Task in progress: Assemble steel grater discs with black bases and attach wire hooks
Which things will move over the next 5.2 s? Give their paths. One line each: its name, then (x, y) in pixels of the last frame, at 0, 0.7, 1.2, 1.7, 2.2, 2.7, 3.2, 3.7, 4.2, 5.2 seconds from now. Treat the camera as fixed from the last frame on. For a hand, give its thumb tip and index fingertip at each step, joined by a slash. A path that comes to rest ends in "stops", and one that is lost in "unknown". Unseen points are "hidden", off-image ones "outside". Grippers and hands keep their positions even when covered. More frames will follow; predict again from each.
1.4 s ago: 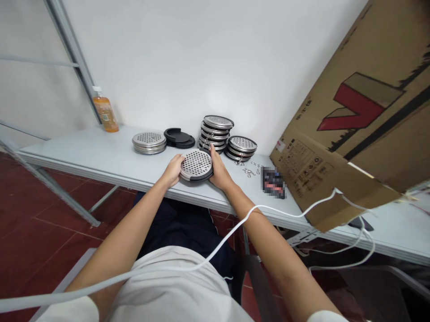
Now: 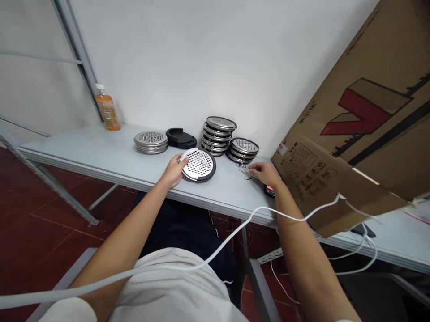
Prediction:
left hand: (189, 158)/(188, 155) (189, 158)/(188, 155) (189, 158)/(188, 155) (190, 158)/(189, 155) (189, 158)/(189, 155) (187, 165)/(185, 158) (178, 165)/(179, 161) (179, 164)/(180, 164) stops
right hand: (251, 169)/(249, 169) (273, 165)/(270, 165) (254, 168)/(253, 167) (248, 172)/(243, 172) (261, 170)/(257, 168) (259, 174)/(258, 172) (252, 174)/(248, 173) (244, 171)/(239, 165) (269, 160)/(264, 156) (264, 161)/(263, 163)

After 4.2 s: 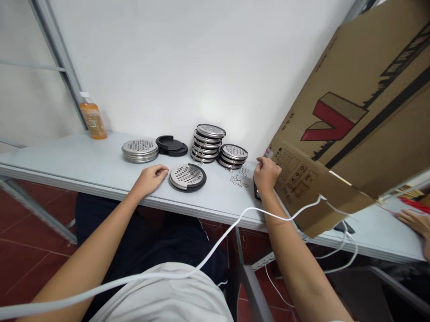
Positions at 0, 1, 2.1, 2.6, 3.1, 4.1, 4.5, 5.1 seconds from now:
small wire hook with ring: hidden hidden hidden hidden hidden (227, 191) (223, 192) (236, 187)
left hand: (168, 171)/(170, 172) (168, 172)/(169, 174) (168, 173)/(169, 175) (168, 173)/(169, 175) (168, 172)/(169, 175) (227, 192)/(226, 191) (224, 190)/(221, 190) (220, 185)/(220, 187)
right hand: (258, 165)/(253, 161) (253, 165)/(252, 167) (248, 182)/(245, 182) (248, 182)/(245, 182) (248, 182)/(246, 181) (225, 191)/(226, 193) (227, 192)/(221, 194) (238, 186)/(235, 188)

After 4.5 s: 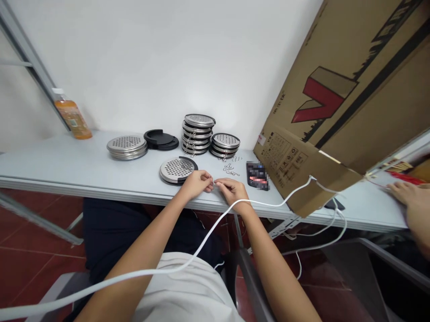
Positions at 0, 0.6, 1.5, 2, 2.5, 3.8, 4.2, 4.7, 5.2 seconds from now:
small wire hook with ring: (214, 182) (227, 177) (217, 183) (215, 183) (215, 184) (218, 183) (220, 183) (219, 183) (218, 186)
left hand: (216, 181)/(213, 181) (211, 176)/(211, 178) (214, 179)/(213, 179) (215, 183)/(214, 184) (215, 182)/(211, 191) (216, 186)/(215, 192) stops
right hand: (218, 183)/(213, 185) (229, 175)/(227, 178) (220, 182)/(220, 181) (214, 185)/(216, 186) (219, 188)/(216, 190) (221, 184)/(220, 182) (224, 181)/(224, 180) (221, 185)/(221, 186) (218, 189)/(217, 189)

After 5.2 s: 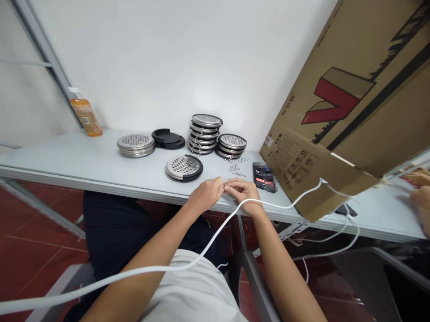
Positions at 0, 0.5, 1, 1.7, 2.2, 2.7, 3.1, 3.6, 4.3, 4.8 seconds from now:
steel grater disc with black base: (184, 167) (184, 167) (184, 167) (184, 167) (184, 167) (184, 167) (186, 165) (190, 163) (196, 165) (196, 165)
small wire hook with ring: (224, 185) (224, 185) (226, 185) (227, 185) (229, 184) (228, 181) (227, 183) (233, 182) (230, 182) (226, 183)
left hand: (223, 185)/(220, 189) (224, 187)/(220, 190) (223, 187)/(220, 190) (223, 192)/(221, 197) (224, 186)/(218, 195) (214, 180)/(207, 164) (190, 175)/(188, 161) (186, 162)/(187, 161) (195, 167)/(196, 164) (195, 167)/(196, 164)
right hand: (224, 188)/(223, 188) (225, 189)/(224, 188) (225, 187)/(225, 188) (231, 182)/(228, 180) (228, 187)/(228, 183) (230, 183)/(233, 184) (232, 181)/(232, 182) (235, 176)/(237, 177) (232, 179)/(227, 178) (227, 185)/(232, 181)

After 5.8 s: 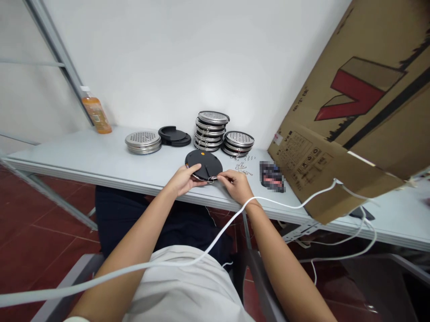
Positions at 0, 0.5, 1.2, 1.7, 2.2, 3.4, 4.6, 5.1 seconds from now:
left hand: (202, 165)/(204, 165) (198, 167)/(189, 159) (216, 185)/(214, 174) (216, 181)/(216, 177) (213, 175)/(216, 175) (208, 173)/(211, 170) (208, 176)/(212, 175) (208, 178)/(212, 174)
right hand: (217, 177)/(215, 178) (221, 175)/(218, 177) (221, 181)/(219, 182) (219, 181)/(218, 181) (219, 181)/(219, 175) (212, 177)/(210, 181) (211, 180)/(210, 183) (212, 182)/(209, 185)

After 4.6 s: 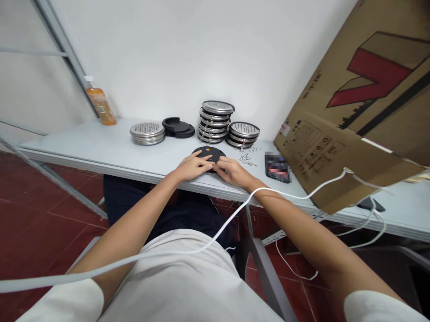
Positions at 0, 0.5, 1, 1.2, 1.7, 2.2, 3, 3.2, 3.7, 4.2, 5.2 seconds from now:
left hand: (212, 166)/(215, 165) (212, 167)/(216, 164) (212, 167)/(216, 164) (211, 167)/(216, 164) (213, 168)/(217, 163) (214, 170)/(218, 163) (213, 169)/(217, 163) (213, 169)/(216, 159) (211, 170)/(214, 157) (215, 169)/(206, 154) (213, 180)/(214, 159)
right hand: (215, 169)/(213, 173) (216, 171)/(213, 174) (215, 171)/(209, 172) (214, 171)/(207, 171) (218, 171)/(217, 174) (219, 171)/(219, 173) (219, 173)/(219, 171) (219, 174)/(222, 178) (216, 175)/(223, 178) (220, 172)/(229, 181) (228, 159)/(227, 165)

